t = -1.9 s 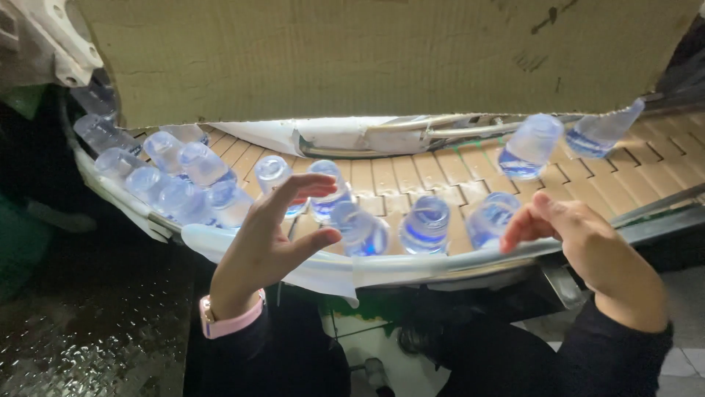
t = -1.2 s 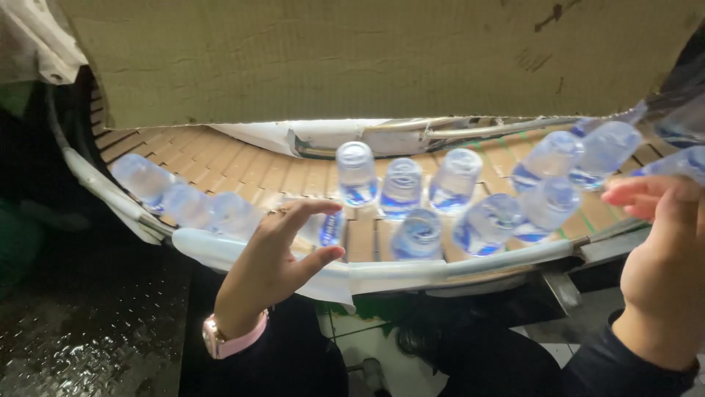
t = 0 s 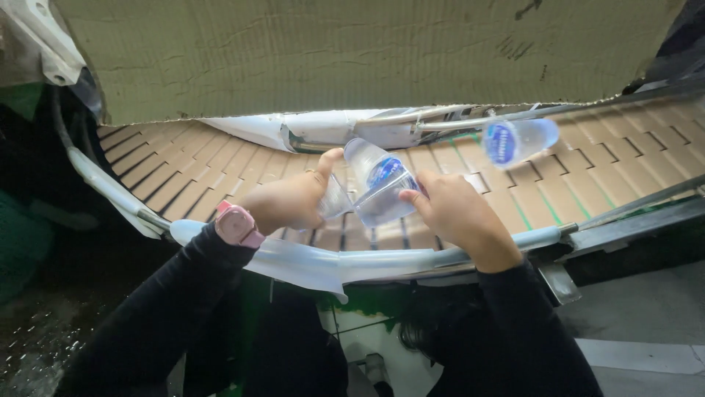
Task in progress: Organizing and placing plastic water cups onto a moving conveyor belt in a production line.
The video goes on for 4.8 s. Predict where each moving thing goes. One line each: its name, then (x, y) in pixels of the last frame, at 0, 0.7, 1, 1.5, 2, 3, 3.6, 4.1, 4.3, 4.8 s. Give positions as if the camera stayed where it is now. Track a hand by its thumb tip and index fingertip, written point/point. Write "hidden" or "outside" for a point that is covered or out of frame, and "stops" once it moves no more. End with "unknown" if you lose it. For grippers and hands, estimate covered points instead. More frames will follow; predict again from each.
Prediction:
clear plastic water cup: (388, 203) (449, 145) (555, 122) hidden hidden hidden hidden hidden hidden hidden
clear plastic water cup: (334, 198) (412, 147) (473, 132) (473, 132) hidden hidden hidden hidden hidden hidden
clear plastic water cup: hidden hidden hidden hidden hidden (509, 169) (641, 169) hidden hidden hidden
clear plastic water cup: hidden hidden hidden hidden hidden (208, 202) (219, 183) (394, 162) (464, 146) (464, 146)
left hand: (317, 227)/(330, 149) (422, 177)/(418, 162) (458, 214)/(462, 174) (304, 225)/(294, 196) (307, 239)/(299, 211) (328, 237)/(320, 195) (243, 198)/(218, 167) (385, 191)/(387, 135) (365, 231)/(369, 154) (292, 193)/(320, 176)
right hand: (407, 195)/(417, 197) (463, 171)/(490, 120) (516, 163)/(537, 127) (484, 200)/(475, 203) (534, 182)/(508, 193) (494, 189)/(550, 135) (496, 172)/(516, 119) (474, 187)/(480, 147) (475, 190)/(482, 148) (390, 251)/(378, 218)

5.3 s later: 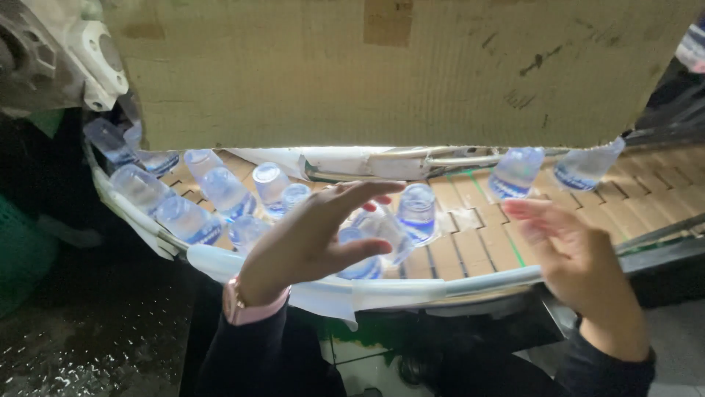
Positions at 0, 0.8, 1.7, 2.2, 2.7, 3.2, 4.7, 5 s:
clear plastic water cup: hidden hidden (455, 210) (456, 220) (526, 173) hidden hidden hidden
clear plastic water cup: hidden hidden hidden hidden (182, 222) (343, 251) hidden hidden
clear plastic water cup: hidden hidden hidden hidden hidden hidden (489, 245) (462, 222)
left hand: (393, 255)/(402, 191) (374, 278)/(373, 240) (398, 281)/(385, 234) (398, 281)/(387, 234) (384, 294)/(382, 263) (351, 249)/(348, 225) (439, 225)/(434, 178) (421, 230)/(417, 176)
right hand: (523, 229)/(505, 211) (646, 209)/(697, 181) (481, 205)/(495, 182) (471, 200)/(472, 181) (506, 201)/(514, 169) (429, 258)/(428, 217) (494, 259)/(496, 217) (473, 234)/(457, 189)

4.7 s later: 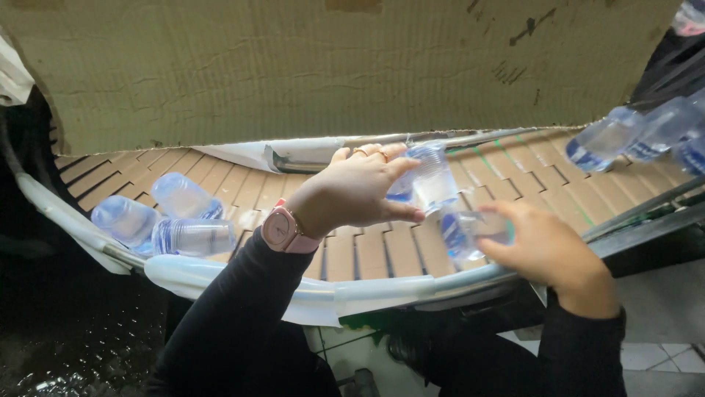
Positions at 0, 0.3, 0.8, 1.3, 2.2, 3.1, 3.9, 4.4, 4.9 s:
clear plastic water cup: (476, 234) (447, 211) hidden hidden hidden hidden hidden hidden hidden
clear plastic water cup: (196, 237) (196, 237) (456, 232) (499, 156) hidden hidden hidden hidden hidden
clear plastic water cup: (127, 223) (127, 223) (366, 263) (371, 184) hidden hidden hidden hidden hidden
clear plastic water cup: hidden hidden hidden hidden hidden hidden (446, 246) (341, 162) (438, 167)
clear plastic water cup: hidden hidden hidden hidden hidden (163, 236) (163, 236) (163, 236) (229, 224)
left hand: (424, 218)/(415, 164) (404, 222)/(396, 162) (397, 274)/(389, 222) (378, 185)/(376, 149) (441, 200)/(420, 174) (449, 214)/(461, 160) (449, 268)/(457, 206) (377, 191)/(408, 183) (232, 219)/(249, 209)
right hand: (482, 250)/(482, 203) (459, 223)/(441, 175) (463, 232)/(453, 200) (456, 212)/(465, 175) (501, 198)/(507, 154) (492, 247)/(485, 235) (493, 210)/(507, 159) (483, 209)/(487, 164) (470, 215)/(476, 176)

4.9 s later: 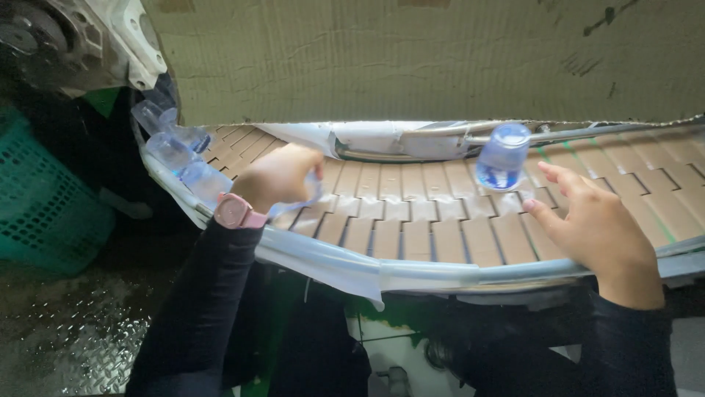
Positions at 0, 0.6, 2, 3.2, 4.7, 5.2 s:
clear plastic water cup: (297, 193) (504, 159) hidden hidden hidden hidden
left hand: (299, 191)/(314, 185) (468, 183)/(480, 150) (460, 194)/(470, 162) (469, 189)/(475, 159) (438, 162)/(434, 151) (453, 175)/(453, 155)
right hand: (532, 207)/(544, 169) (522, 215)/(522, 178) (643, 192)/(670, 169) (494, 226)/(495, 172) (633, 215)/(589, 199) outside

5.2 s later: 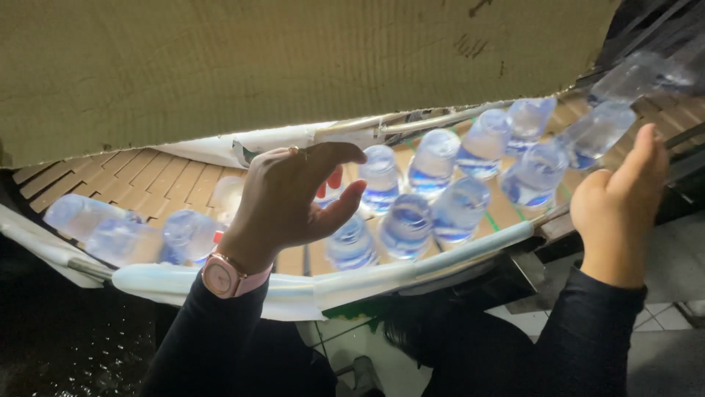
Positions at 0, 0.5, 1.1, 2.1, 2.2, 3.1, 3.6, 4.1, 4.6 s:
clear plastic water cup: hidden hidden (465, 202) (514, 137) (514, 137) hidden hidden hidden hidden
clear plastic water cup: hidden hidden hidden hidden hidden hidden hidden (332, 237) (415, 183)
left hand: (360, 183)/(356, 160) (383, 252)/(377, 208) (364, 234)/(369, 211) (278, 186)/(262, 152) (231, 213)/(213, 164) (381, 181)/(381, 135) (385, 206)/(388, 155) (371, 260)/(378, 192) (407, 212)/(431, 151)
right hand: (609, 171)/(623, 132) (530, 155)/(566, 121) (506, 155)/(494, 150) (515, 155)/(520, 125) (505, 173)/(509, 137) (470, 185)/(457, 177) (435, 242)/(420, 236) (471, 165)/(506, 106) (437, 178)/(431, 143)

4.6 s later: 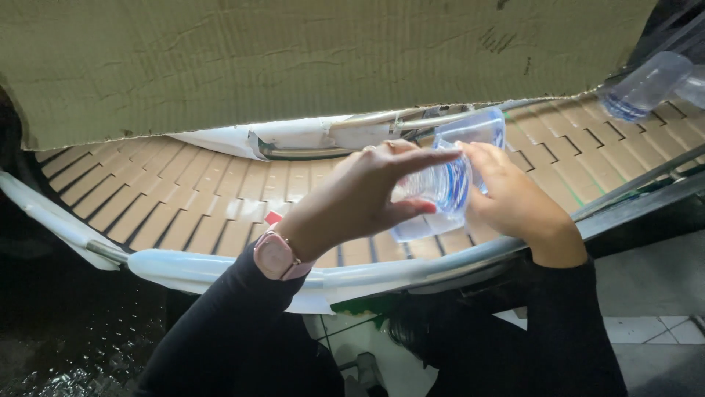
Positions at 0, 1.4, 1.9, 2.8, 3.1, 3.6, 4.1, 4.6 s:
clear plastic water cup: hidden hidden hidden (399, 225) (489, 185) (469, 156) (558, 116) hidden
left hand: (426, 214)/(456, 155) (387, 250)/(402, 203) (315, 275)/(310, 231) (334, 260)/(331, 227) (344, 252)/(335, 214) (337, 236)/(287, 168) (333, 243)/(320, 221) (250, 262)/(232, 224)
right hand: (458, 182)/(452, 145) (514, 170)/(509, 161) (553, 162)/(534, 141) (517, 179)/(518, 160) (498, 165)/(546, 113) (469, 164)/(507, 127) (465, 183)/(469, 142) (450, 202)/(447, 160)

